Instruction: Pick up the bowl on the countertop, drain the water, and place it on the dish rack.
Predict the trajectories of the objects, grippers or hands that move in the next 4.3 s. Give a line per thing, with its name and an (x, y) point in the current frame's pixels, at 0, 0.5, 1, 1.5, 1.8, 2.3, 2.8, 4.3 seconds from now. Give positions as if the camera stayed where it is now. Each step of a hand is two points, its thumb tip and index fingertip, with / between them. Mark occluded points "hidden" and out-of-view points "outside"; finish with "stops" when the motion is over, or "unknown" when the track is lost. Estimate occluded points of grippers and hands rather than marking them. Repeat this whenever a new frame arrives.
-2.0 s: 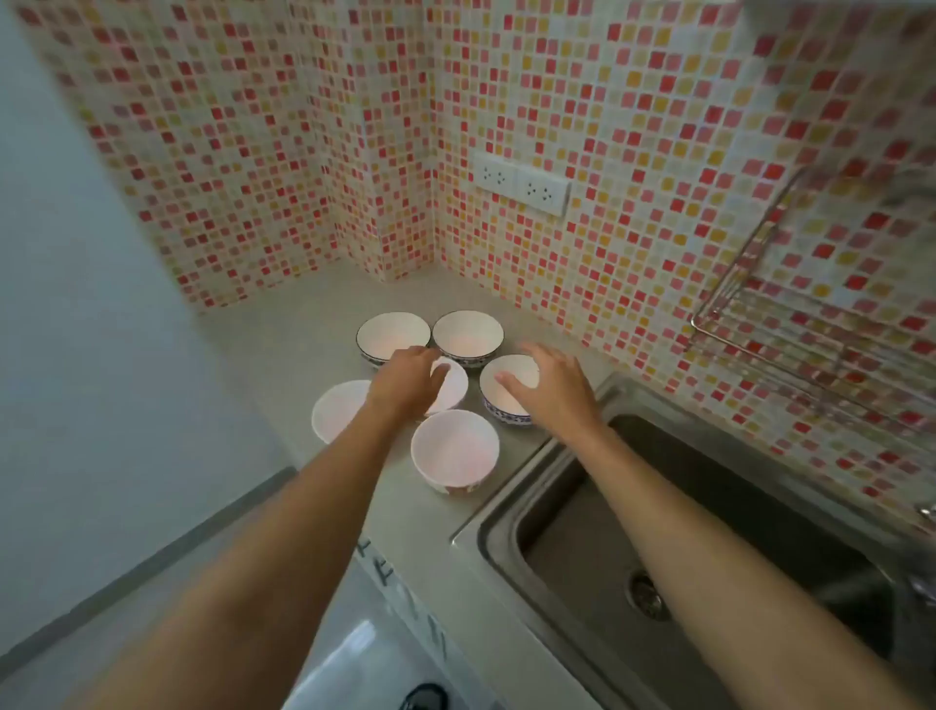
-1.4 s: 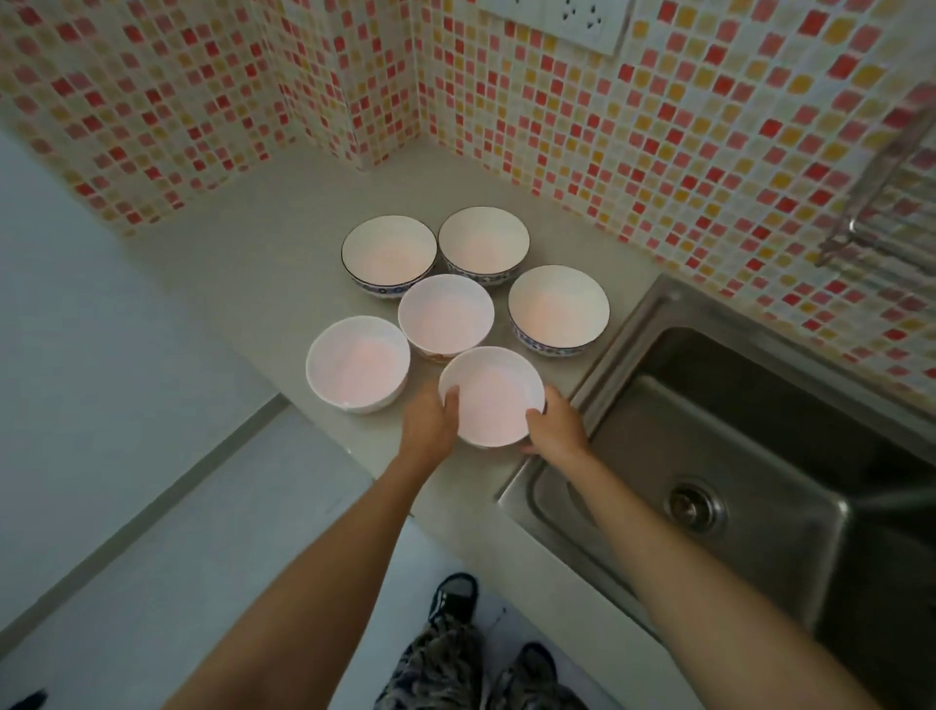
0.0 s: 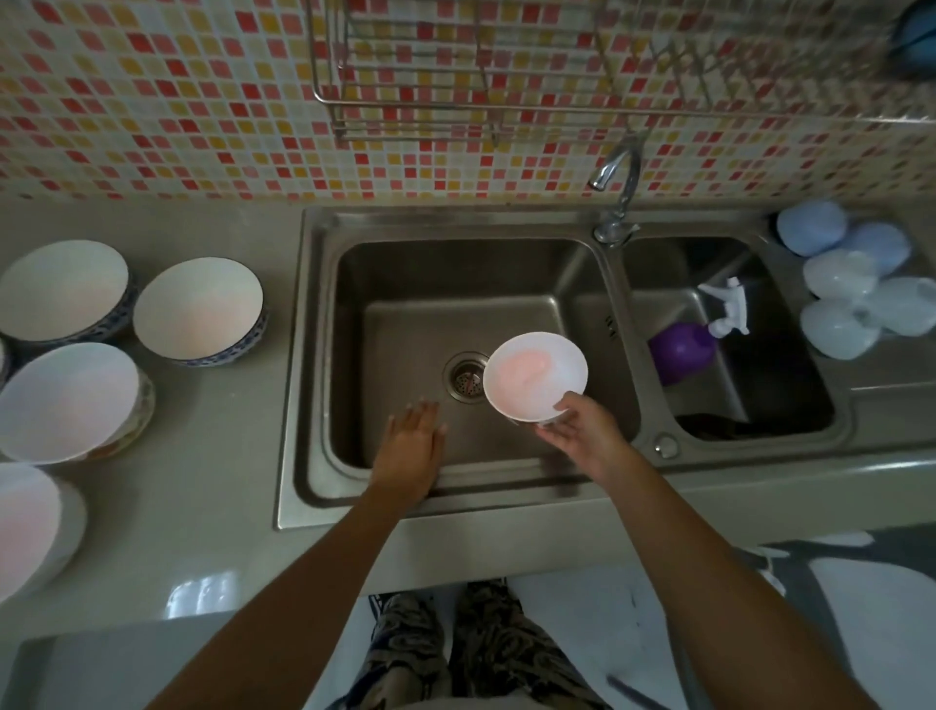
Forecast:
white bowl with grey emblem print: (535, 376) (535, 381) (528, 387) (523, 386) (522, 386) (506, 370) (518, 269) (536, 57)
left hand: (441, 425)/(435, 400) (430, 440)/(421, 429) (427, 440)/(421, 429) (425, 439)/(420, 432) (424, 439)/(417, 431) (413, 405)/(398, 378) (415, 212)/(397, 153) (459, 96)/(411, 25)
right hand: (551, 405)/(550, 397) (535, 396)/(547, 394) (510, 415)/(548, 394) (544, 437)/(543, 379) (548, 434)/(542, 380) (501, 387)/(531, 370) (581, 250)/(558, 265) (555, 79)/outside

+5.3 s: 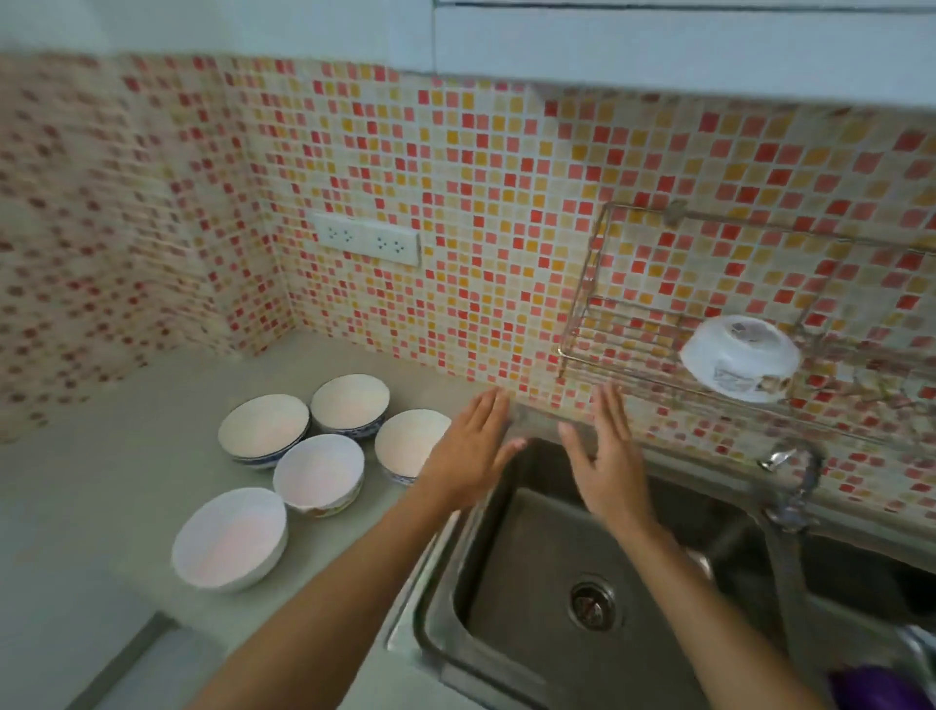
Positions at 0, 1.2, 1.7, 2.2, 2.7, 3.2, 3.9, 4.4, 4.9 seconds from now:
white bowl with bear and hearts: (230, 539) (239, 492) (423, 476) (631, 592) (662, 639) (653, 646) (622, 628) (638, 608) (652, 469)
left hand: (523, 437)/(506, 386) (163, 460)/(187, 453) (373, 429)/(389, 426) (535, 559)/(534, 536) (528, 622)/(522, 607) (526, 624)/(519, 607) (517, 617)/(508, 593) (517, 616)/(513, 588) (582, 395)/(584, 353)
right hand: (562, 424)/(598, 381) (253, 504)/(255, 504) (427, 504)/(434, 493) (641, 631)/(644, 619) (666, 669)/(680, 657) (632, 674)/(680, 654) (644, 699)/(649, 631) (629, 618)/(665, 616) (711, 481)/(692, 478)

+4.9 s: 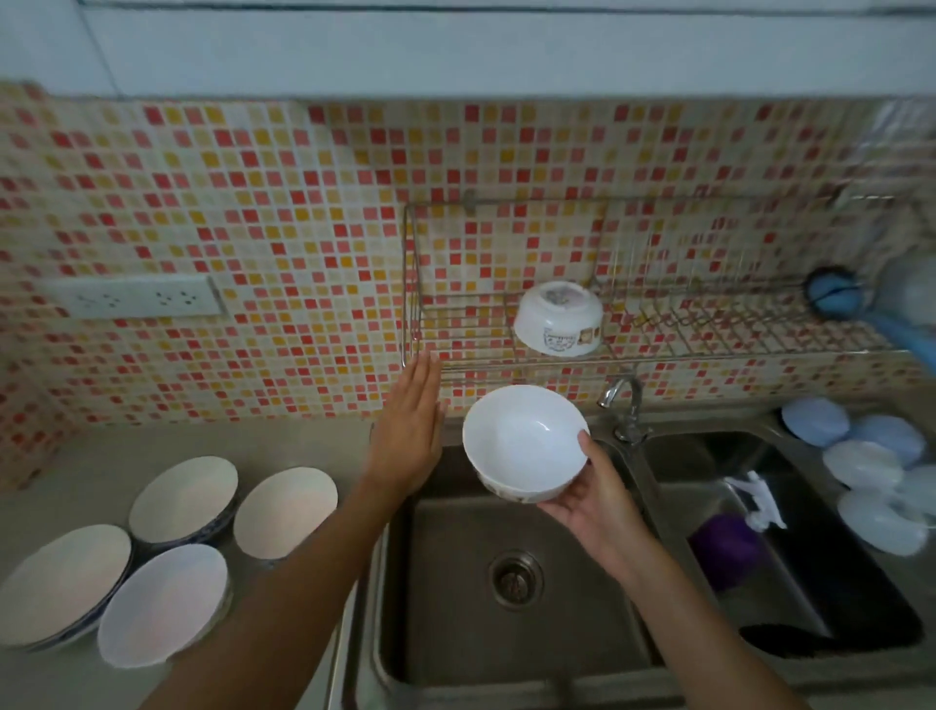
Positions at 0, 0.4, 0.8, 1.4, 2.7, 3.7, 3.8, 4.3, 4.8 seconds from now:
white bowl with bear and hearts: (525, 442) (516, 313) (481, 300) (468, 324) stops
white bowl with bear and green print: (164, 605) (164, 605) (164, 605) (164, 605) (164, 605) (164, 605) (164, 605) (166, 609) (263, 558)
left hand: (443, 400)/(432, 358) (447, 384)/(436, 345) (447, 384)/(436, 341) (450, 383)/(436, 342) (485, 356)/(457, 316) (142, 586)/(116, 566) (116, 620)/(94, 601) (95, 636)/(97, 635) (184, 564)/(204, 552)
right hand: (572, 439)/(558, 440) (547, 315)/(554, 315) (474, 335)/(501, 276) (476, 343)/(471, 300) (543, 340)/(566, 309) (227, 562)/(249, 545) (207, 589)/(243, 588) (203, 619)/(213, 609) (293, 571)/(306, 550)

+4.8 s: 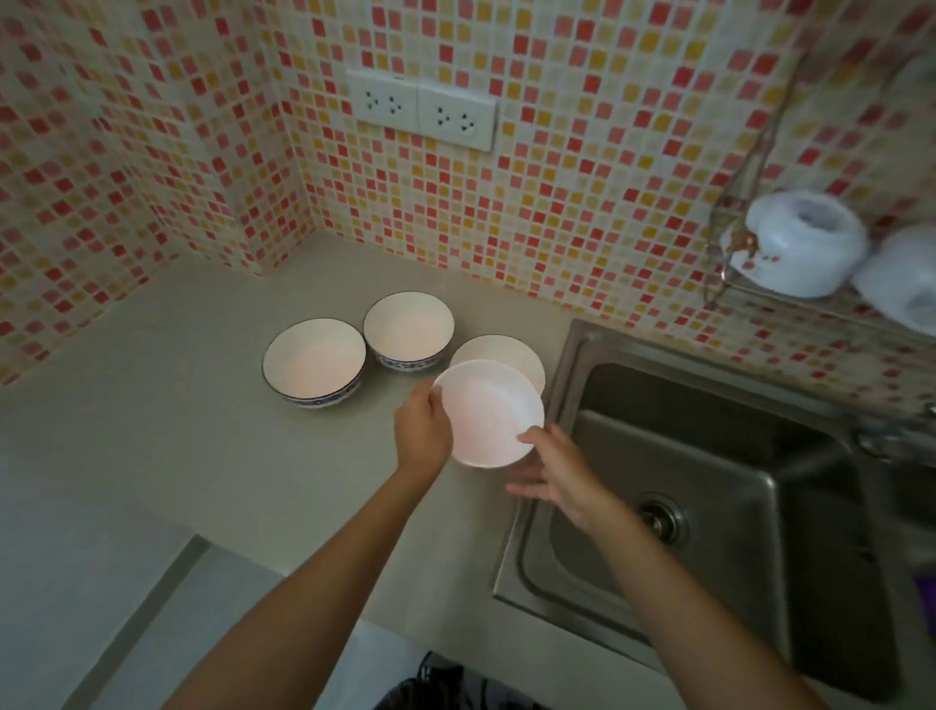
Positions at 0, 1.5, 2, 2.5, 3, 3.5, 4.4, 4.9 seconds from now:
white bowl with bear and green print: (488, 414) (774, 578) (766, 580) (746, 570) (741, 573) (823, 459) outside (847, 218)
left hand: (429, 392)/(441, 387) (642, 576)/(621, 540) (642, 574)/(619, 542) (639, 573)/(619, 542) (642, 575)/(619, 539) (704, 419)/(677, 378) (811, 322)/(798, 257) (789, 321)/(788, 261)
right hand: (516, 439)/(523, 423) (777, 611)/(787, 592) (754, 612)/(795, 583) (762, 641)/(782, 578) (750, 642)/(771, 572) (900, 489)/(850, 476) outside (840, 287)/(904, 182)

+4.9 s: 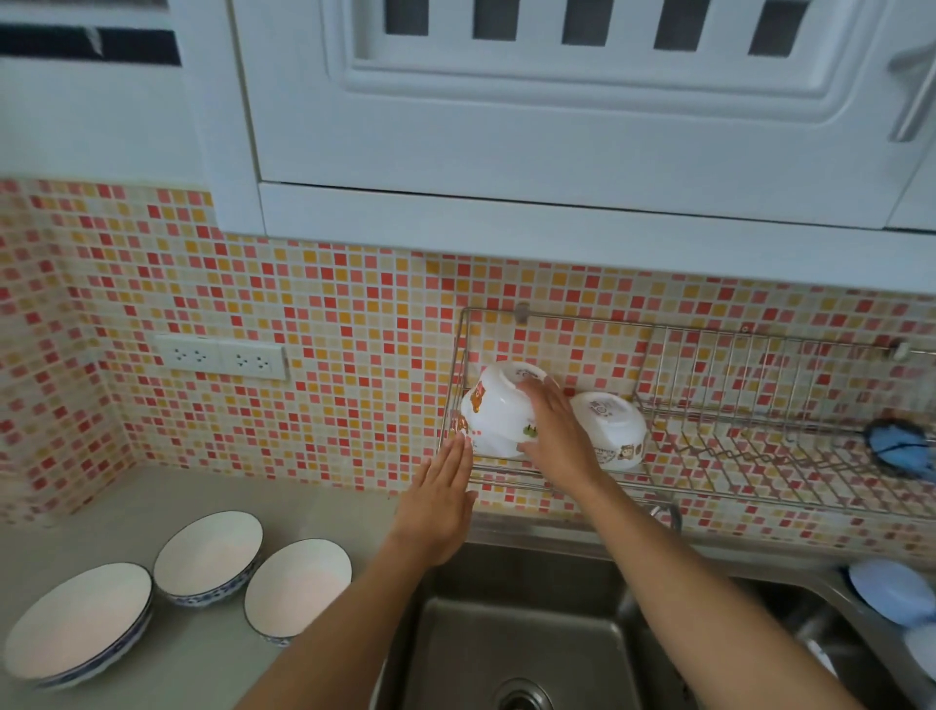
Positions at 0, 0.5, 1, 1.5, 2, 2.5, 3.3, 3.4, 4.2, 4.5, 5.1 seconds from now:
white bowl with bear and green print: (510, 401) (490, 411) (499, 416) stops
blue floral patterned bowl: (298, 590) (298, 590) (298, 590) (298, 590) (298, 590) (300, 590) (443, 635) (480, 652) outside outside outside
left hand: (479, 484)/(471, 439) (481, 484)/(472, 438) (521, 438)/(509, 393) (516, 443)/(503, 397) (265, 546)/(269, 552) (251, 608)/(247, 597) (402, 599)/(410, 586) (441, 611)/(449, 598) outside stops
right hand: (520, 449)/(519, 378) (515, 449)/(497, 388) (537, 449)/(585, 404) (539, 448)/(590, 411) (391, 564)/(401, 552) (319, 623)/(339, 602) (455, 674)/(461, 651) (495, 701)/(497, 673) outside outside outside/(637, 702)

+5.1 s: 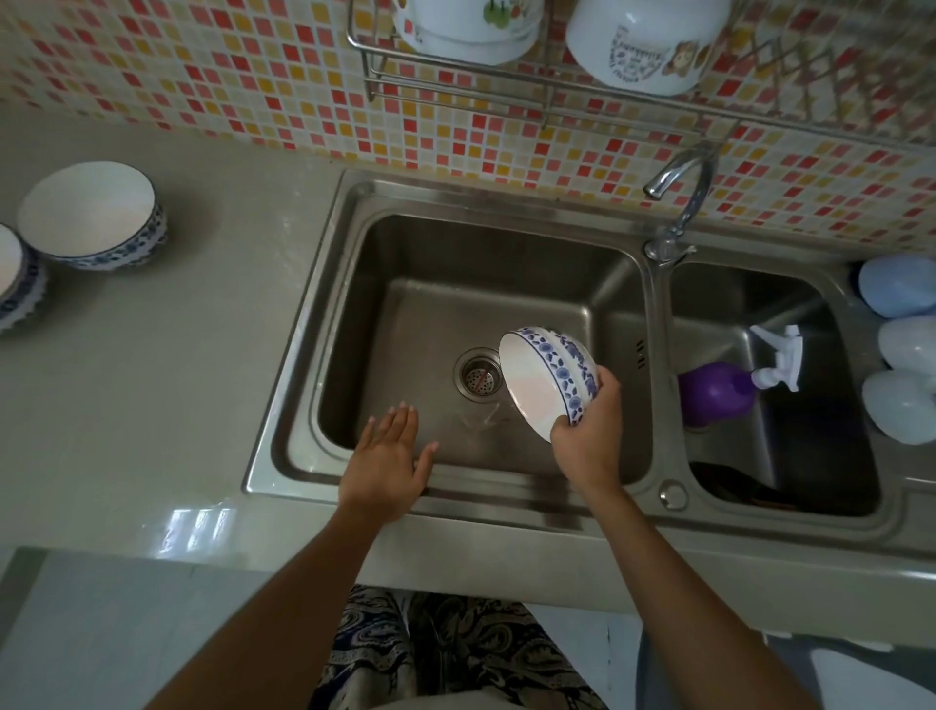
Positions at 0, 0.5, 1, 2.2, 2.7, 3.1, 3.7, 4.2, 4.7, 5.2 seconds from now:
blue floral patterned bowl: (548, 382) (531, 380) (548, 376) outside outside outside outside outside outside outside
left hand: (433, 442)/(412, 402) (432, 441)/(410, 401) (434, 442)/(410, 399) (572, 51)/outside (564, 58)/outside (565, 54)/outside (570, 50)/outside (638, 38)/outside (625, 38)/outside (539, 14)/outside
right hand: (560, 419)/(593, 370) (541, 418)/(578, 361) (567, 419)/(565, 381) outside (708, 15)/outside (668, 61)/outside (651, 85)/outside (666, 45)/outside (671, 53)/outside (643, 55)/outside

